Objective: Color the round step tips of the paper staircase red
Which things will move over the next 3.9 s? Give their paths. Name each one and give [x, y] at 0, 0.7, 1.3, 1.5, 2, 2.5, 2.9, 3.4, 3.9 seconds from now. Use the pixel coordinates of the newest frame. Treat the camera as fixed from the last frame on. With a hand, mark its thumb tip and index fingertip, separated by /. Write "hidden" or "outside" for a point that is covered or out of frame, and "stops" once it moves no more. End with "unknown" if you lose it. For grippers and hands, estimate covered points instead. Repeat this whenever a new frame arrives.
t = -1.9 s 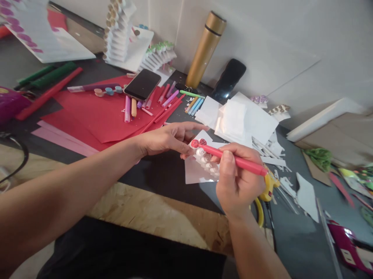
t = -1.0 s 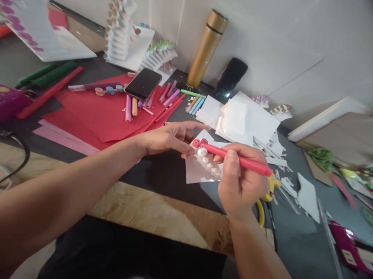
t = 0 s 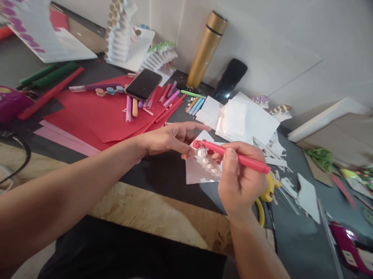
red felt-tip marker: [234, 157] [234, 156] [233, 153] [232, 153] [237, 153] [236, 152] [251, 154] [271, 146] [273, 145]
white paper staircase with red tips: [206, 161] [206, 162] [206, 162] [206, 161] [207, 162] [206, 162] [207, 161] [211, 154] [199, 160]
left hand: [197, 155]/[213, 131] [196, 155]/[213, 130] [196, 155]/[213, 131] [196, 155]/[213, 131] [196, 155]/[213, 130] [197, 155]/[212, 131] [195, 153]/[211, 130] [196, 134]/[199, 129] [188, 120]/[185, 124]
right hand: [227, 153]/[223, 149] [227, 153]/[222, 149] [225, 152]/[221, 144] [224, 152]/[219, 145] [230, 150]/[225, 146] [229, 150]/[224, 145] [246, 150]/[239, 145] [277, 141]/[262, 141] [281, 139]/[265, 141]

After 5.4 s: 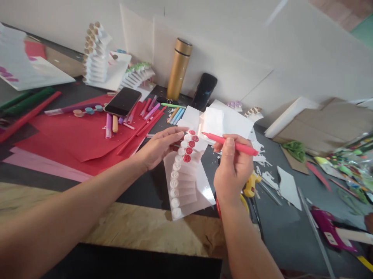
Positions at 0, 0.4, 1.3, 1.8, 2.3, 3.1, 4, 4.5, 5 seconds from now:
red felt-tip marker: [230, 143] [233, 145] [224, 147] [219, 147] [217, 148] [222, 148] [216, 147] stops
white paper staircase with red tips: [186, 176] [185, 188] stops
left hand: [185, 133]/[190, 131] [188, 147]/[197, 141] [189, 149]/[196, 143] [190, 149]/[196, 145] stops
right hand: [230, 141]/[223, 140] [236, 140]/[226, 145] [217, 146]/[216, 144] [213, 146]/[213, 145] [209, 146]/[210, 145] [214, 146]/[214, 145] [210, 146]/[210, 143] stops

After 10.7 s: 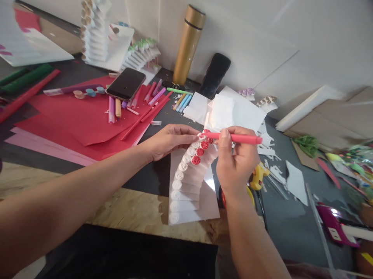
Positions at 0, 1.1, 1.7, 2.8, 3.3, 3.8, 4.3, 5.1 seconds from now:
red felt-tip marker: [232, 138] [242, 137] [234, 137] [236, 137] [237, 138] [234, 138] stops
white paper staircase with red tips: [191, 177] [188, 183] stops

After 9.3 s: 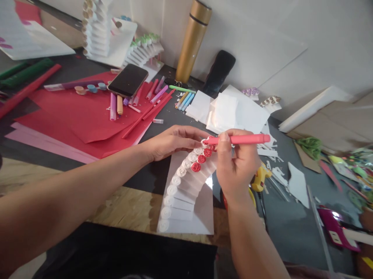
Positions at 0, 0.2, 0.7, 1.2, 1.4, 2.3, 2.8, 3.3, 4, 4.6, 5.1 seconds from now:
red felt-tip marker: [236, 139] [236, 139] [239, 138] [242, 138] [243, 138] [242, 140] [240, 141] [238, 141] [241, 141] stops
right hand: [222, 138]/[221, 137] [222, 139]/[222, 137] [225, 137]/[223, 137] [229, 137]/[226, 135] [229, 138]/[227, 136] [228, 139]/[225, 138] [226, 139]/[224, 139] [223, 140]/[221, 139] [228, 140]/[224, 138] [230, 138]/[228, 136] [228, 137]/[226, 135]

